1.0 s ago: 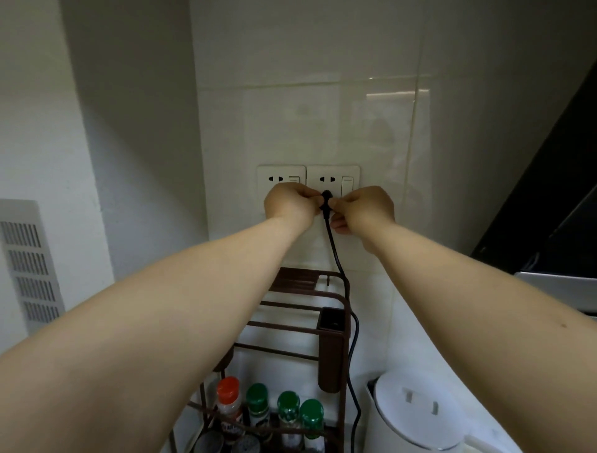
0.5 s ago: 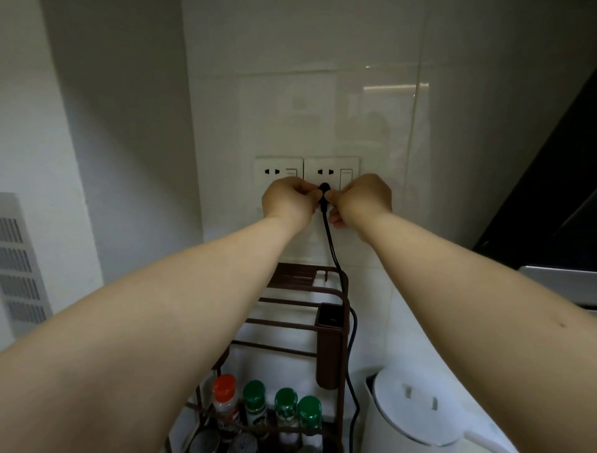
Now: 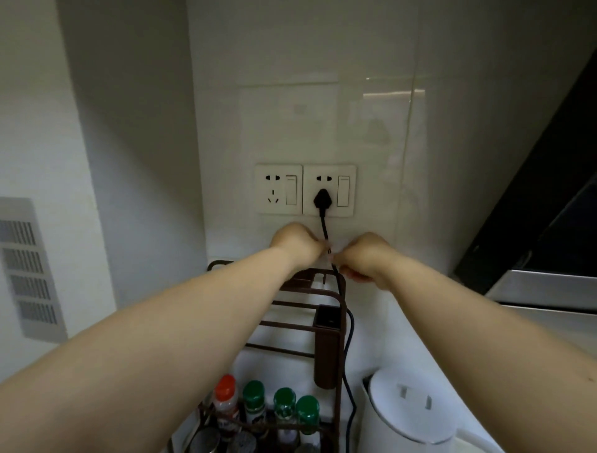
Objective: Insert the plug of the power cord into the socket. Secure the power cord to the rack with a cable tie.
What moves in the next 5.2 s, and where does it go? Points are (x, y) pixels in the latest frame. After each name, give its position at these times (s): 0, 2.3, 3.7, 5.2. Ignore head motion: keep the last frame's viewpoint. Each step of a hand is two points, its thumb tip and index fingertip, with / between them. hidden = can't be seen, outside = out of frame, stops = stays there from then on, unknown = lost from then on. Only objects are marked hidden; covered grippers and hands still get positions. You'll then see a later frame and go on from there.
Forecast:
black cable tie: hidden outside (360, 269) (330, 275)
left hand: (331, 236)/(322, 249) outside (310, 268)/(315, 262) (315, 280)/(324, 266)
right hand: (326, 256)/(337, 263) outside (374, 265)/(370, 272) (346, 277)/(328, 268)

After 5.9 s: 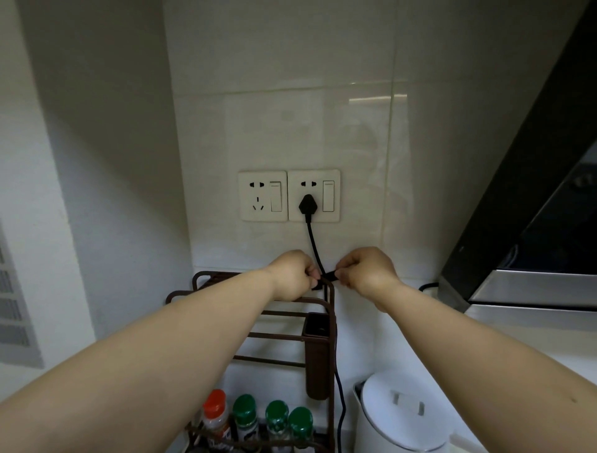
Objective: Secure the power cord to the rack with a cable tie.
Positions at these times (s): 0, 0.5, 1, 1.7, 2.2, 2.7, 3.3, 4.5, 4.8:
black cable tie: (326, 278) (331, 270) (327, 275) (323, 281) (317, 279) (321, 274) (320, 277) (314, 280) (314, 280)
left hand: (314, 277)/(316, 276) (320, 271)/(320, 271) (320, 271)/(323, 270) (318, 266)/(313, 260) (318, 266)/(313, 260) (315, 276)/(310, 273) (302, 279)/(302, 276) (286, 358)/(297, 351) (293, 361)/(303, 354)
right hand: (338, 272)/(334, 269) (341, 265)/(338, 258) (330, 272)/(328, 265) (331, 281)/(318, 273) (328, 280)/(322, 269) (318, 279)/(320, 264) (319, 278)/(321, 266) (347, 357)/(338, 359) (340, 355)/(340, 353)

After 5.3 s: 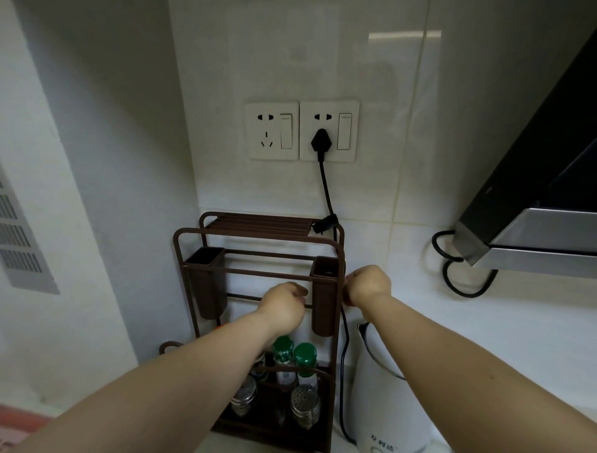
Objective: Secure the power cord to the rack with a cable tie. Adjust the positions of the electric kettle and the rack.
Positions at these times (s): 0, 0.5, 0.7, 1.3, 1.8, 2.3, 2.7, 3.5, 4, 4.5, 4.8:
white electric kettle: (390, 397) (390, 397) (390, 397) (390, 397) (403, 394) (417, 386) (417, 386) (404, 390) stops
left hand: (292, 302)/(304, 293) (299, 305)/(312, 287) (294, 309)/(307, 297) (362, 365)/(375, 360) (364, 421)/(362, 394) (366, 452)/(357, 439) outside/(368, 410) outside/(345, 402) (374, 437)/(347, 383) outside/(353, 387) (416, 444)/(358, 387)
right hand: (354, 282)/(349, 283) (349, 297)/(324, 295) (362, 301)/(331, 291) (485, 372)/(473, 353) (462, 410)/(452, 383) (492, 393)/(474, 366) (492, 391)/(470, 358) (479, 406)/(463, 376) (474, 400)/(468, 378) (476, 403)/(454, 367) (477, 402)/(456, 369)

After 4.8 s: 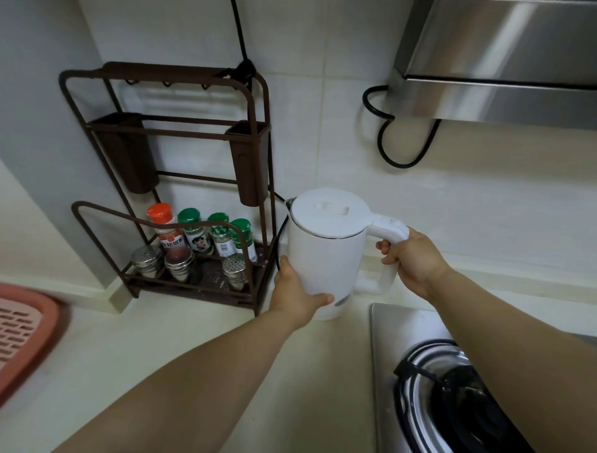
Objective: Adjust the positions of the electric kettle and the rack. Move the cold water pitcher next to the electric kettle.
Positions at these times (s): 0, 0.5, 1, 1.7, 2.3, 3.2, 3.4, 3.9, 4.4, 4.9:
left hand: (332, 296)/(290, 256) (259, 200)/(277, 199) (228, 181)/(237, 186) (229, 182)/(239, 183) (282, 224)/(289, 230) (371, 256)/(394, 256) (503, 336)/(540, 349) unknown
right hand: (389, 261)/(375, 233) (355, 164)/(334, 159) (279, 191)/(280, 192) (286, 172)/(278, 175) (400, 253)/(398, 244) (467, 280)/(465, 249) outside unknown

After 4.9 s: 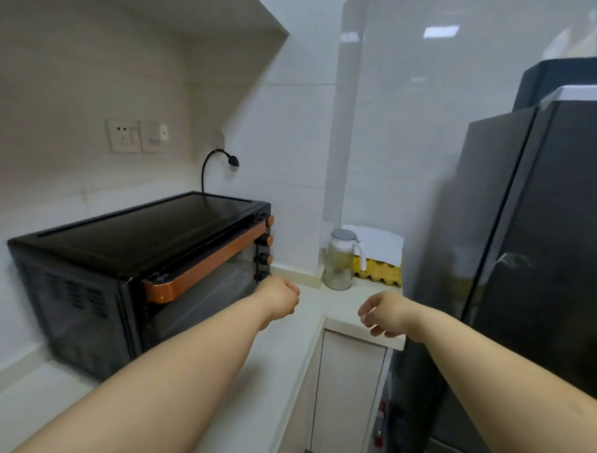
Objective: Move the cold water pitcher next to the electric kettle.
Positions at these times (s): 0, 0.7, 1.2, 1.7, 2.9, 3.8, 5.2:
left hand: (288, 297)/(298, 295) (337, 254)/(331, 247) (338, 243)/(336, 235) (343, 245)/(334, 235) unknown
right hand: (364, 317)/(358, 316) (378, 255)/(379, 251) (359, 253)/(358, 254) (370, 247)/(368, 245) outside unknown

